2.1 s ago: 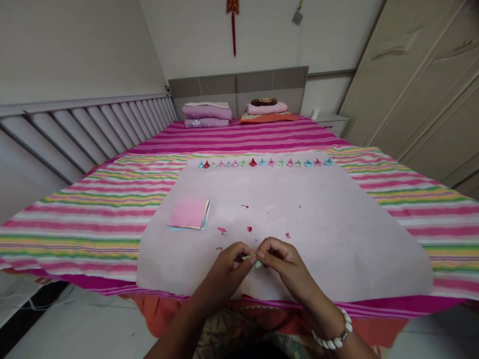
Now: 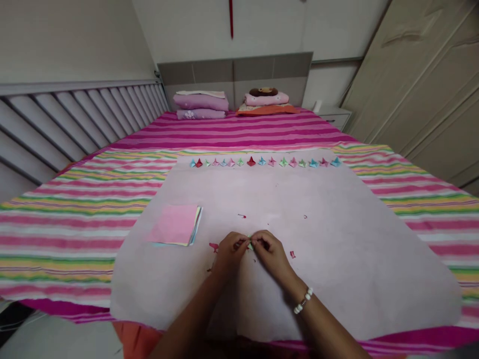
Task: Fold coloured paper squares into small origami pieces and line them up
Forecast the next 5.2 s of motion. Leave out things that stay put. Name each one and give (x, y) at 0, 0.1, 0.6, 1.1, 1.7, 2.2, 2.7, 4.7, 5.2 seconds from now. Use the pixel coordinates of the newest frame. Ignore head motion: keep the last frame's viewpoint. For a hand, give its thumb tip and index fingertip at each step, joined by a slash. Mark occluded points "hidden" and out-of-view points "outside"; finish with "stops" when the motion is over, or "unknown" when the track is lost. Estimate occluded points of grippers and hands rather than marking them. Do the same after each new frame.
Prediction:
light green origami boat: (249, 243) (250, 243) (250, 241) (251, 242) (252, 242) (252, 242) (251, 242) hidden (184, 163)

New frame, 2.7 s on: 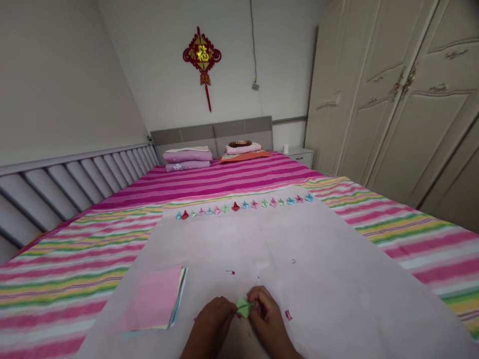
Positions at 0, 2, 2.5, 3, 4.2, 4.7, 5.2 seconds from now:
light green origami boat: (243, 307) hidden (171, 218) stops

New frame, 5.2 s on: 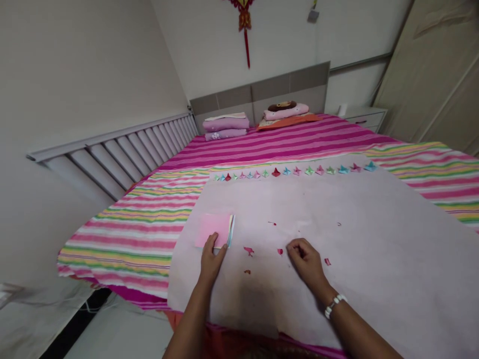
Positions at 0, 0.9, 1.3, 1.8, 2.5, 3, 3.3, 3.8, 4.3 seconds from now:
pink paper square: (214, 227) (214, 227) (214, 227) (213, 227) (199, 219) (254, 252) (271, 269) (279, 283) (272, 287)
left hand: (224, 245)/(218, 233) (224, 246)/(219, 234) (224, 245)/(219, 234) (223, 244)/(223, 241) (188, 224)/(190, 230) (220, 239)/(226, 233) (237, 246)/(239, 251) (273, 284)/(271, 260) (262, 266)/(264, 255)
right hand: (290, 246)/(290, 251) (289, 246)/(290, 251) (289, 246)/(290, 251) (290, 246)/(290, 252) (288, 246)/(289, 251) (306, 241)/(287, 249) (306, 262)/(292, 264) (305, 269)/(297, 269) (283, 306)/(275, 269)

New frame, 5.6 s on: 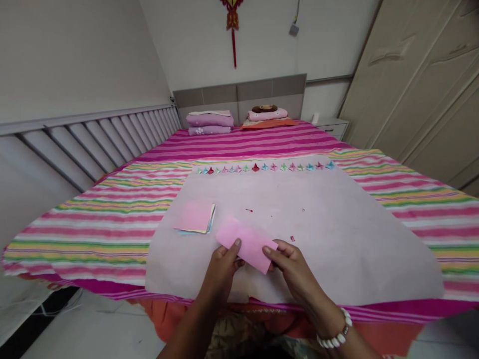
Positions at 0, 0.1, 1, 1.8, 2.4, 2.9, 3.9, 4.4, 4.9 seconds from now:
pink paper square: (246, 243) (246, 243) (244, 244) (244, 244) (243, 245) (250, 252) (262, 281) (262, 274) (258, 252)
left hand: (244, 240)/(250, 241) (246, 242)/(252, 244) (252, 251)/(250, 256) (246, 248)/(246, 255) (244, 248)/(243, 258) (239, 244)/(240, 259) (252, 263)/(258, 257) (256, 260)/(258, 253) (247, 248)/(246, 255)
right hand: (263, 247)/(265, 257) (264, 245)/(265, 256) (266, 248)/(262, 235) (266, 255)/(262, 250) (269, 250)/(264, 237) (267, 248)/(262, 241) (272, 253)/(266, 246) (262, 246)/(263, 250) (260, 258)/(256, 255)

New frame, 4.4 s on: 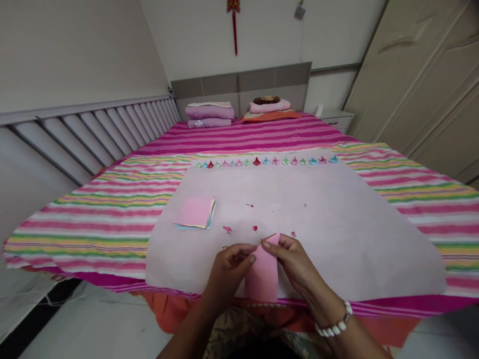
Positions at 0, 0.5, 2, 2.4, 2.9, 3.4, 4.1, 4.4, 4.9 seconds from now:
pink paper square: (263, 271) (258, 249) (259, 240) (259, 243) (257, 245) (254, 241) (260, 250) (254, 263) (258, 248)
left hand: (256, 256)/(258, 250) (248, 245)/(246, 251) (252, 250)/(248, 255) (254, 250)/(252, 251) (259, 250)/(258, 264) (249, 246)/(249, 261) (257, 257)/(257, 270) (255, 248)/(251, 259) (249, 246)/(246, 239)
right hand: (263, 243)/(264, 246) (261, 255)/(256, 251) (265, 246)/(267, 228) (260, 245)/(266, 251) (262, 242)/(267, 255) (255, 248)/(259, 262) (261, 250)/(267, 258) (253, 260)/(267, 269) (257, 249)/(271, 263)

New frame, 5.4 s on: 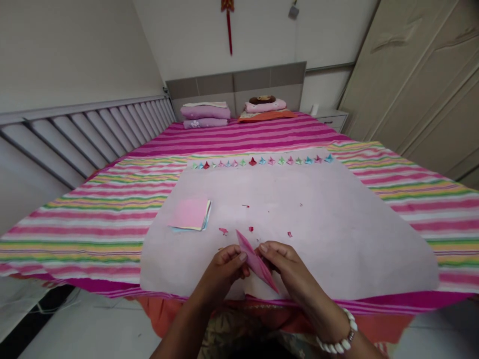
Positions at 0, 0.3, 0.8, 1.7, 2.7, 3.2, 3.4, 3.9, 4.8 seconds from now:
pink paper square: (255, 261) (254, 261) (256, 263) (260, 269) (252, 248) (244, 248) (244, 248) (251, 251) (255, 258)
left hand: (249, 253)/(248, 260) (246, 252)/(247, 259) (247, 254)/(249, 259) (250, 259)/(253, 265) (249, 252)/(253, 249) (252, 252)/(253, 253) (250, 251)/(249, 257) (246, 252)/(252, 246) (246, 251)/(250, 246)
right hand: (259, 244)/(260, 265) (256, 251)/(254, 261) (256, 250)/(253, 259) (255, 251)/(256, 261) (254, 254)/(255, 261) (256, 254)/(249, 259) (258, 254)/(250, 255) (261, 253)/(251, 245) (267, 260)/(256, 250)

